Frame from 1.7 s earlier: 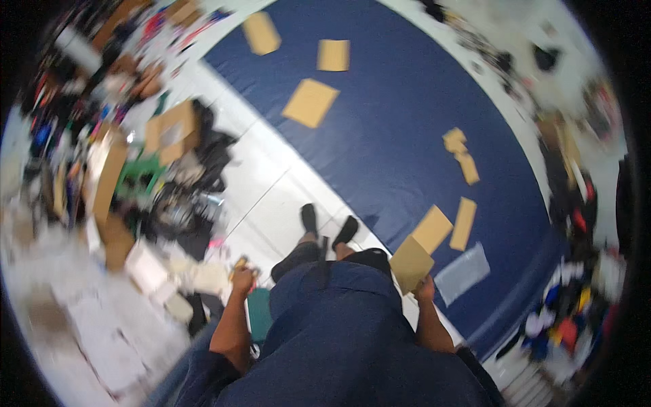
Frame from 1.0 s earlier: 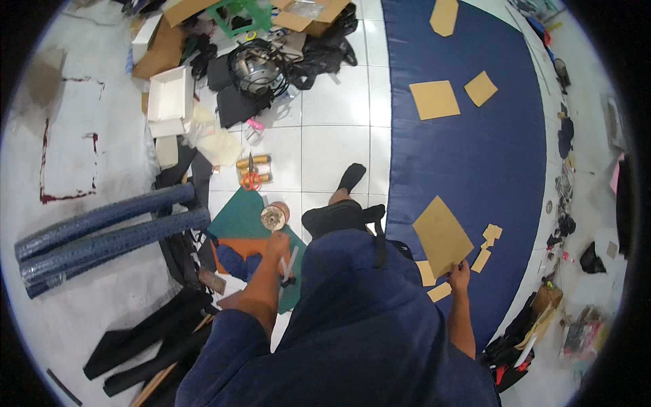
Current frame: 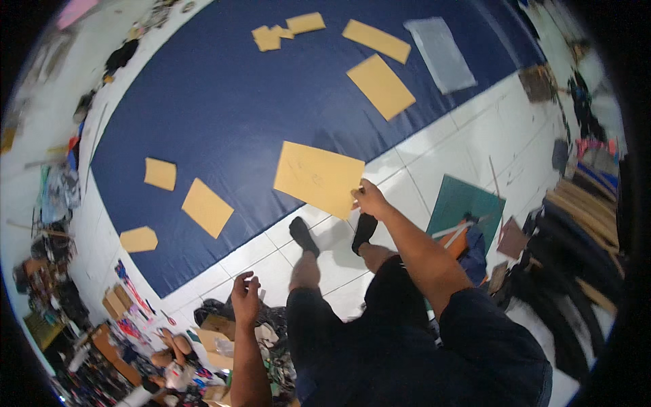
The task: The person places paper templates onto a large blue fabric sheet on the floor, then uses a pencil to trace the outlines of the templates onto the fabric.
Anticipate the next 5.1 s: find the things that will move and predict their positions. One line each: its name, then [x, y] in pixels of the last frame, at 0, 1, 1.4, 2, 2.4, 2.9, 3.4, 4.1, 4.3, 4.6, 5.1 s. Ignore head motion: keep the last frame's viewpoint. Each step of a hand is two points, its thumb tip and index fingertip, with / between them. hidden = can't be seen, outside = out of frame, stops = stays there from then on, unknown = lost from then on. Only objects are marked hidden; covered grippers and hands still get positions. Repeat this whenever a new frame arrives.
large rectangular tan paper template: [319, 178] [326, 157] stops
navy fabric tool belt with orange logo: [473, 252] [473, 252] [473, 252] [474, 259] [494, 266] [435, 188] [430, 181] [422, 180] [426, 185] stops
steel ruler: [454, 228] [454, 228] [454, 228] [457, 237] [453, 253] stops
left hand: [253, 278]/[250, 273] [282, 153]/[283, 147] [269, 153]/[271, 147] [271, 146]/[272, 141] [267, 151]/[270, 145] [275, 148]/[275, 142] [268, 152]/[269, 146] [267, 145]/[268, 139] [272, 148]/[272, 142] stops
right hand: [352, 191]/[353, 186] [378, 209]/[381, 208] [445, 246]/[447, 249] [481, 273]/[484, 276] [511, 282]/[515, 285] [403, 189]/[410, 183] [453, 221]/[462, 226] [437, 226]/[440, 230] [439, 230]/[441, 234] [432, 230]/[441, 231] [432, 230]/[441, 234]

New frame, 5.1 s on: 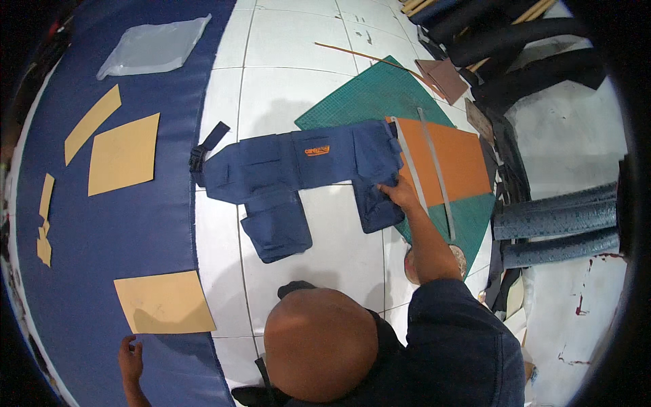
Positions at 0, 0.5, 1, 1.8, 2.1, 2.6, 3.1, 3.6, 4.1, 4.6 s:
navy fabric tool belt with orange logo: [308, 161] [312, 160] [310, 159] [317, 158] [319, 156] [405, 151] [396, 154] stops
left hand: [137, 346]/[131, 338] [143, 344]/[136, 337] [143, 346]/[136, 340] [142, 348]/[136, 342] [141, 352]/[141, 349] [136, 345]/[133, 339] [139, 344]/[134, 337] [145, 356]/[141, 350] [118, 359]/[112, 348] [136, 360]/[133, 353]
right hand: [379, 188]/[393, 176] [358, 175]/[381, 160] [358, 175]/[377, 162] [394, 160]/[411, 154] [397, 160]/[406, 157] [479, 151]/[496, 149] outside unknown

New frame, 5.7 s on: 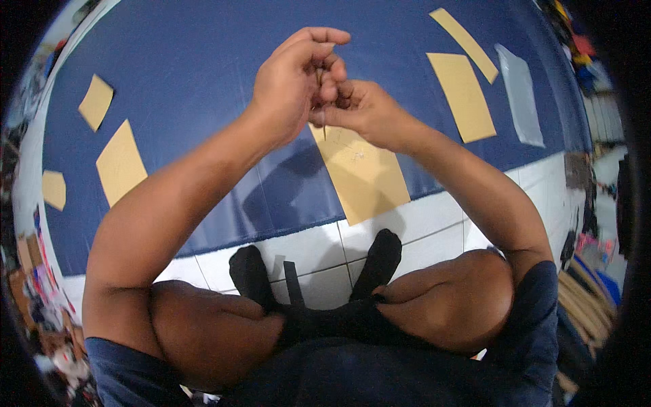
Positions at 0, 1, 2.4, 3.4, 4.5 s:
large rectangular tan paper template: [361, 168] [361, 168] [335, 170] [324, 178] [324, 178]
thin yellow pencil: [322, 107] [421, 106] [376, 185] hidden [404, 167]
left hand: [323, 44]/[344, 39] [215, 194]/[205, 165] [249, 192]/[240, 165] [275, 215]/[266, 176] [269, 217]/[261, 178]
right hand: [312, 117]/[313, 112] [409, 121]/[414, 120] [376, 201]/[369, 195] unknown

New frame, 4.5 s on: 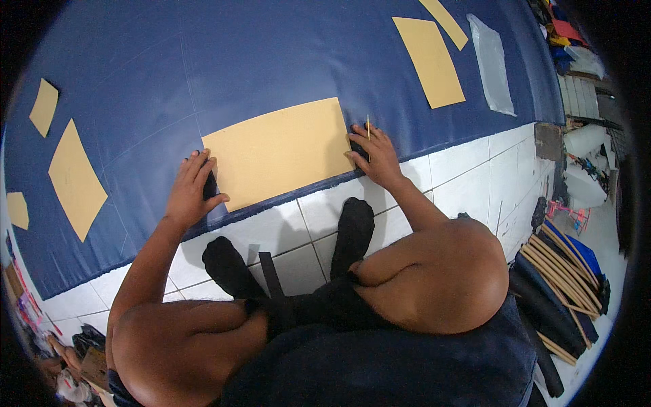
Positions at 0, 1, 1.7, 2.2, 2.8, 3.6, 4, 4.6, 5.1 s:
thin yellow pencil: [368, 134] [369, 133] [373, 132] [373, 132] [370, 131] [372, 132] [367, 129] [383, 126] [365, 142]
left hand: [224, 200]/[212, 158] [226, 200]/[225, 163] [233, 196]/[230, 160] stops
right hand: [352, 153]/[354, 135] [353, 155]/[353, 137] [357, 155]/[357, 137] [358, 154]/[357, 136] [357, 155]/[356, 138] [360, 154]/[357, 135] [359, 154]/[357, 136] [363, 145]/[369, 120] [354, 157]/[348, 142]

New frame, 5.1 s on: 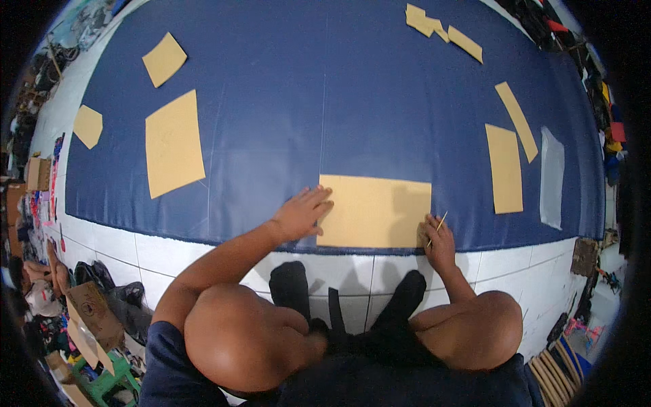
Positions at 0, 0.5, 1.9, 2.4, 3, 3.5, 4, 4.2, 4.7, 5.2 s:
thin yellow pencil: [437, 228] [442, 227] [451, 179] [353, 178] [337, 179] [395, 185] [440, 190] [443, 190] [439, 192] [434, 236]
left hand: [319, 232]/[330, 202] [318, 231]/[329, 200] [334, 235]/[346, 206] [340, 227]/[350, 208] [337, 236]/[340, 215] [339, 225]/[355, 201] [337, 229]/[367, 208] [342, 228]/[372, 211] [344, 225]/[380, 218] [342, 222]/[381, 216]
right hand: [424, 237]/[425, 224] [425, 237]/[425, 223] [450, 186]/[443, 175] [345, 177]/[344, 174] [330, 178]/[330, 176] [390, 184]/[391, 182] [435, 188]/[436, 188] [436, 187]/[437, 188] [436, 186]/[435, 188] [431, 232]/[433, 231]

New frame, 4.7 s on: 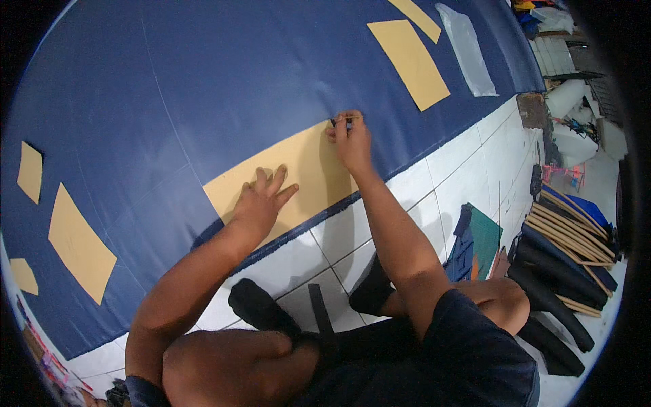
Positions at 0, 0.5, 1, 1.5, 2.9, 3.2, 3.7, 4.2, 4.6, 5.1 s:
large rectangular tan paper template: [286, 184] [286, 184] [286, 184] [286, 184] [286, 184] [286, 184] [278, 159] [259, 125] [259, 125] [252, 119]
thin yellow pencil: [346, 121] [365, 170] [369, 191] [339, 211] [374, 188] [378, 185] [303, 174] [271, 42] [316, 82] [303, 120]
left hand: [263, 214]/[296, 185] [260, 213]/[296, 182] [258, 225]/[296, 183] [259, 228]/[298, 183] [257, 228]/[296, 182] [256, 228]/[296, 183] [240, 174]/[233, 140] [128, 148]/[120, 131] [134, 157]/[126, 137] [193, 180]/[178, 156]
right hand: [338, 117]/[339, 118] [359, 168]/[360, 165] [364, 189]/[365, 186] [333, 213]/[334, 208] [364, 190]/[368, 186] [370, 185]/[374, 181] [299, 186]/[292, 168] [256, 50]/[269, 34] [309, 99]/[302, 83] [296, 138]/[288, 118]

